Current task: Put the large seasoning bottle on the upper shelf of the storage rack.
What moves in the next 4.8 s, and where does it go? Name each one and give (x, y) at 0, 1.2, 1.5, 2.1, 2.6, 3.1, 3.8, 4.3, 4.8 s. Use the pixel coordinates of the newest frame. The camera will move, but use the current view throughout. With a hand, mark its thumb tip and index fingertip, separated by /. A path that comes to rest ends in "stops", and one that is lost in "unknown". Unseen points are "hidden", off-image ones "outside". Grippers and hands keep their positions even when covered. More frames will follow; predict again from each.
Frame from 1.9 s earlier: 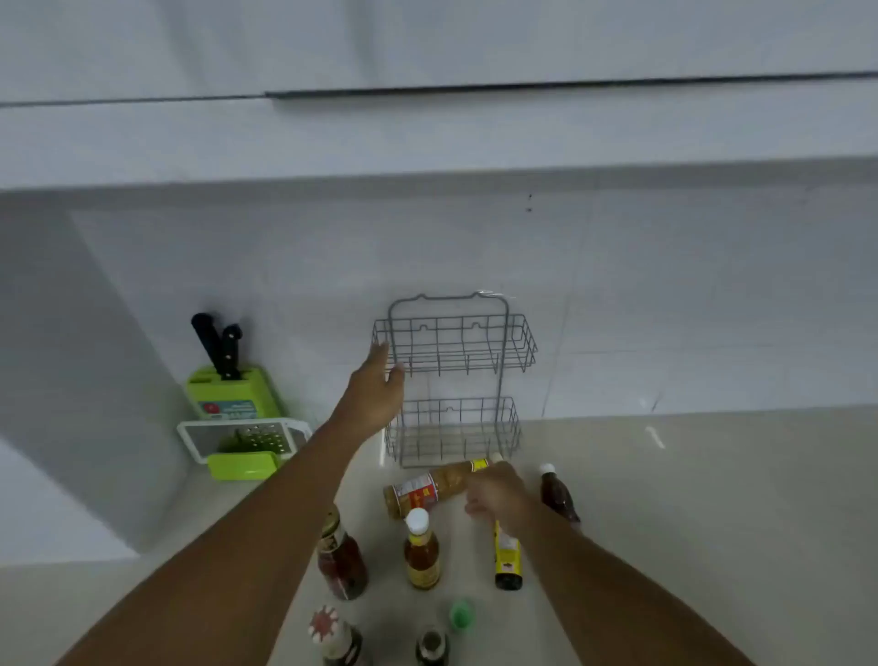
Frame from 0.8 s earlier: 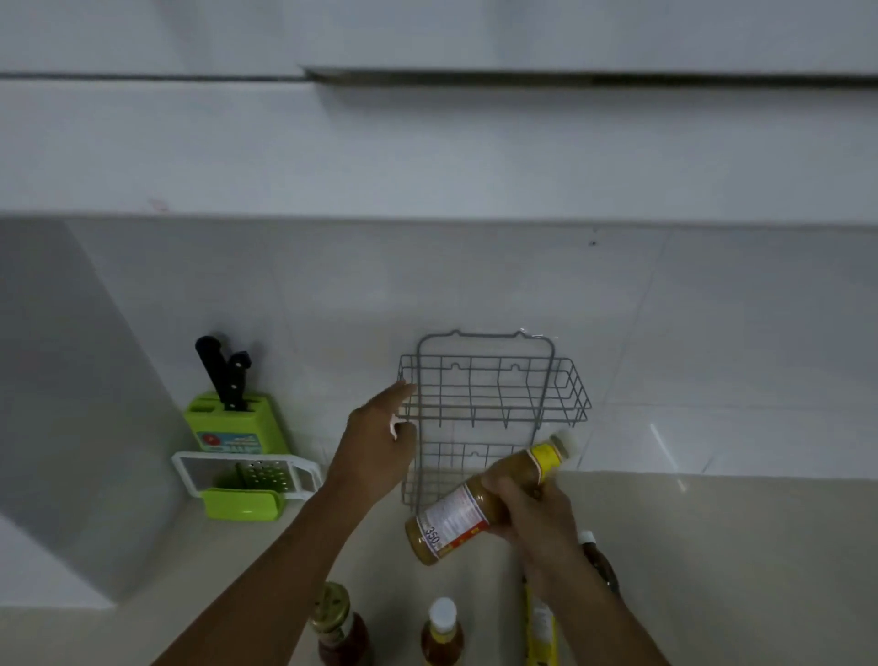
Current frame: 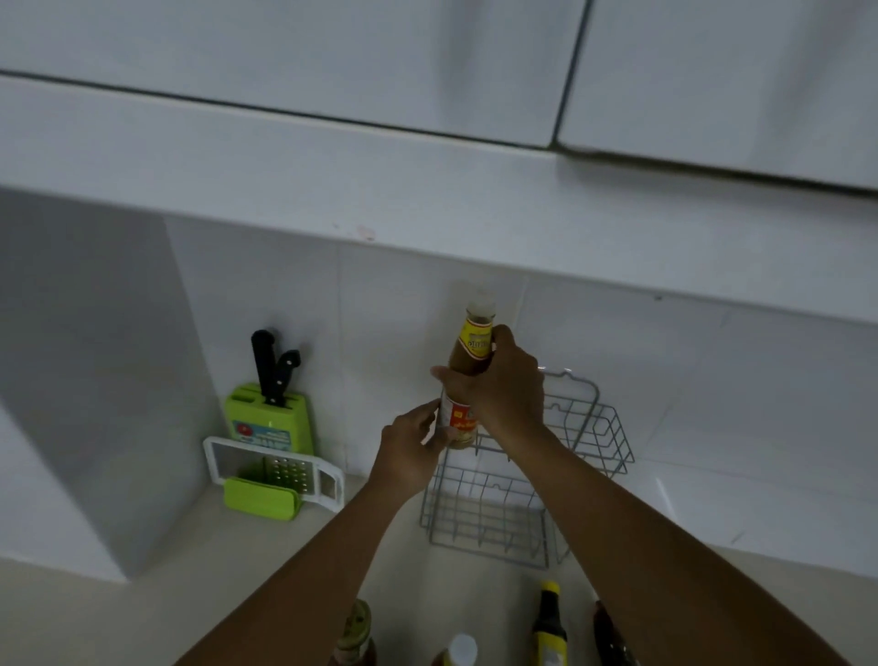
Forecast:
tall tan sauce bottle: (468, 373) (544, 406) stops
yellow-capped Maggi bottle: (550, 634) (550, 634) outside (582, 636) (668, 501) (551, 384) (531, 406) (510, 409) (505, 399)
brown fish sauce bottle with white cap: (610, 640) (610, 640) outside (653, 654) (754, 499) (598, 380) (569, 406) (544, 404) (545, 401)
left hand: (452, 432)/(444, 402) (628, 586)/(614, 549) outside/(534, 608) (595, 659)/(575, 632) (673, 500)/(659, 475) (564, 393)/(546, 363) (531, 362)/(539, 337) (513, 360)/(517, 338) (527, 343)/(540, 318)
right hand: (429, 370)/(473, 347) (626, 615)/(632, 599) outside outside/(642, 661) (723, 508)/(741, 485) (586, 410)/(603, 369) (562, 420)/(565, 394) (539, 416)/(543, 392) (564, 431)/(586, 381)

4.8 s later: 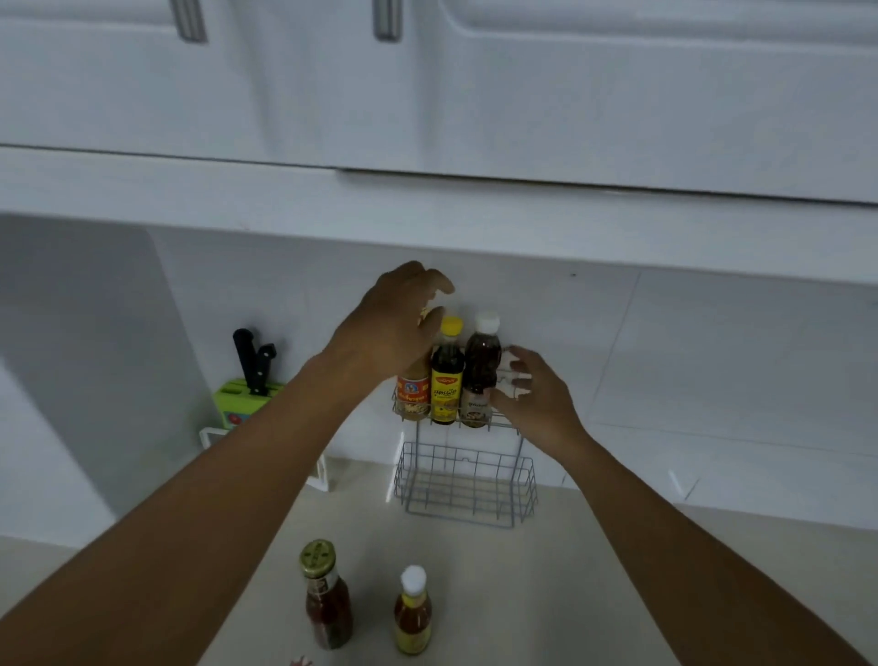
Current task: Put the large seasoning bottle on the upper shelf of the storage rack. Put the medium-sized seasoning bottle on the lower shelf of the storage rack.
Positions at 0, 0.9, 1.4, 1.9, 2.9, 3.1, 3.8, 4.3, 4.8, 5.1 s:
red sauce bottle with gold lid: (327, 599) (299, 588) (286, 519) (313, 517) (405, 471) (417, 457) (404, 453) (399, 460) (399, 459) (395, 448)
left hand: (436, 315)/(447, 295) (335, 629)/(340, 603) (361, 506)/(349, 502) (389, 522)/(375, 516) (404, 516)/(403, 440) (386, 519)/(392, 482) (387, 517)/(410, 486) (387, 512)/(413, 482) (383, 507)/(384, 476) (375, 527)/(389, 504)
right hand: (490, 392)/(509, 350) (308, 571)/(304, 537) (334, 410)/(345, 406) (361, 414)/(379, 425) (403, 477)/(419, 458) (422, 484)/(422, 458) (412, 468)/(412, 440) (396, 456)/(415, 428) (409, 467)/(426, 437) (413, 503)/(413, 503)

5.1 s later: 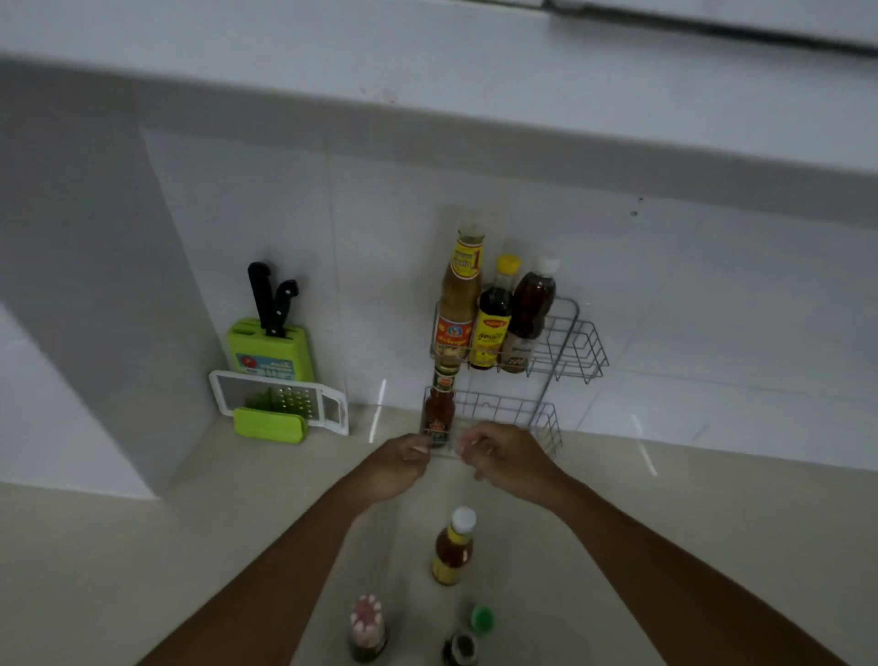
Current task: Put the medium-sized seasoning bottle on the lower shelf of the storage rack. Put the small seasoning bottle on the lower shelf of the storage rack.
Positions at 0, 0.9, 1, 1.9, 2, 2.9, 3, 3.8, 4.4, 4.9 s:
orange chili sauce bottle with white cap: (454, 548) (489, 470) (491, 464) (504, 425) (499, 416) (483, 411) (480, 409) (470, 405) (494, 406) (494, 406)
green bottle cap: (481, 619) (481, 619) (481, 619) (481, 619) (481, 619) (481, 619) (481, 619) (481, 619) (481, 619) outside
left hand: (414, 473)/(424, 451) (497, 533)/(509, 487) (497, 528)/(510, 488) (495, 455)/(493, 403) (500, 461)/(491, 410) (431, 462)/(430, 424) (431, 459)/(438, 425) (429, 452)/(431, 418) (483, 581)/(522, 526) outside/(475, 660)
right hand: (461, 450)/(460, 451) (548, 417)/(553, 422) (562, 402)/(553, 411) (558, 372)/(559, 412) (530, 369)/(540, 404) (478, 426)/(484, 404) (476, 423)/(482, 404) (468, 420)/(488, 378) (513, 566)/(489, 540) outside/(487, 660)

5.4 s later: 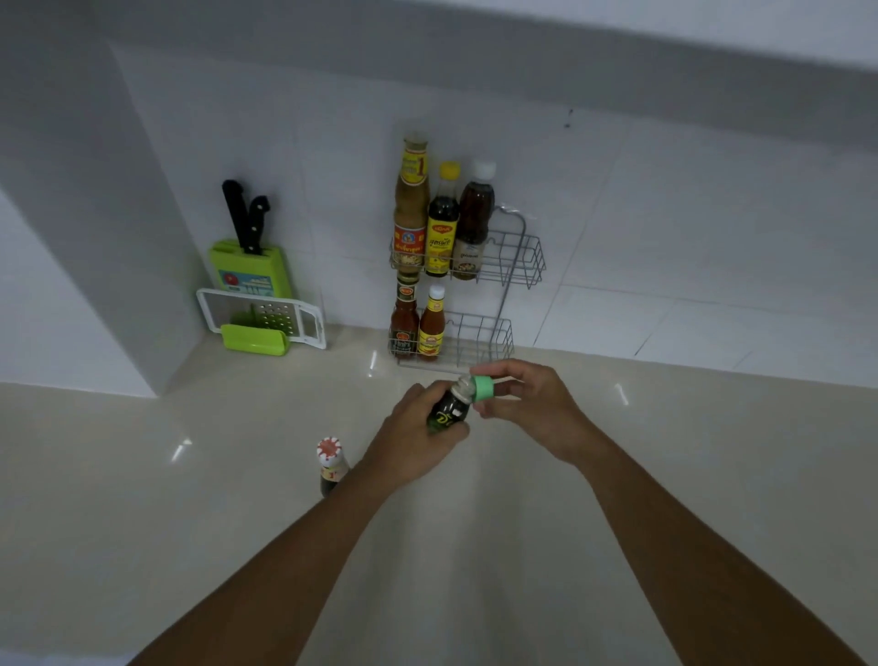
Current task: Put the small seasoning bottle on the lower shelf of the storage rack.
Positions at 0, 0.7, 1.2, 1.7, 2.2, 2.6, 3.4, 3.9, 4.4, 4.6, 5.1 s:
small dark bottle with green label: (447, 409) (414, 376) (436, 321) (452, 312) (431, 307) (459, 321) (468, 310) (458, 327) (453, 335) stops
green bottle cap: (483, 389) (467, 341) (475, 289) (480, 294) (458, 281) (481, 313) (497, 301) (470, 314) (459, 316) stops
left hand: (468, 425)/(465, 390) (437, 390)/(453, 379) (462, 345)/(462, 333) (475, 328)/(467, 304) (454, 327)/(452, 317) (457, 325)/(457, 300) (393, 346)/(386, 321) (395, 352)/(397, 327) (392, 350)/(396, 325) (387, 351)/(389, 329) (319, 446)/(340, 421)
right hand: (478, 413)/(473, 378) (474, 354)/(450, 316) (460, 300)/(457, 282) (468, 253)/(494, 307) (463, 288)/(441, 264) (480, 281)/(487, 324) (476, 296)/(484, 302) (453, 321)/(464, 312) (446, 336)/(457, 313) (454, 340)/(471, 304) (437, 387)/(426, 375)

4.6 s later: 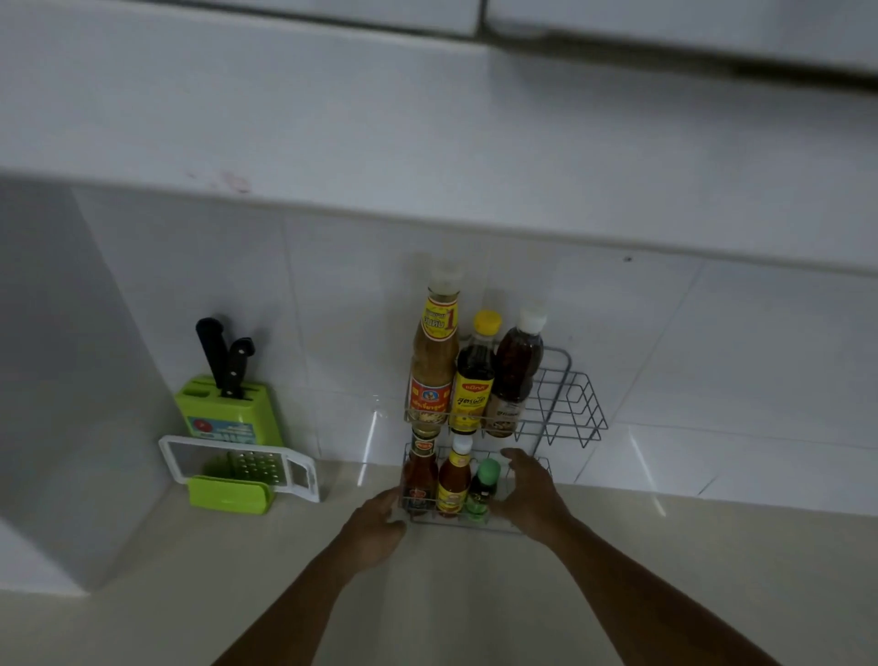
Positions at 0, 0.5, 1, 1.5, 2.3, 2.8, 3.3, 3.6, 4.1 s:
soy sauce bottle with red-and-white cap: outside outside outside outside outside (510, 638) (550, 480) (526, 483) (515, 484)
left hand: (398, 527)/(400, 487) outside/(333, 656) outside outside outside outside/(511, 584) (425, 508)/(429, 481) (411, 520)/(395, 489) (418, 517)/(427, 486)
right hand: (486, 512)/(503, 454) (476, 628)/(458, 600) outside outside (546, 639)/outside (508, 604)/(504, 587) (534, 484)/(546, 490) (518, 494)/(529, 495) (505, 476)/(519, 472)

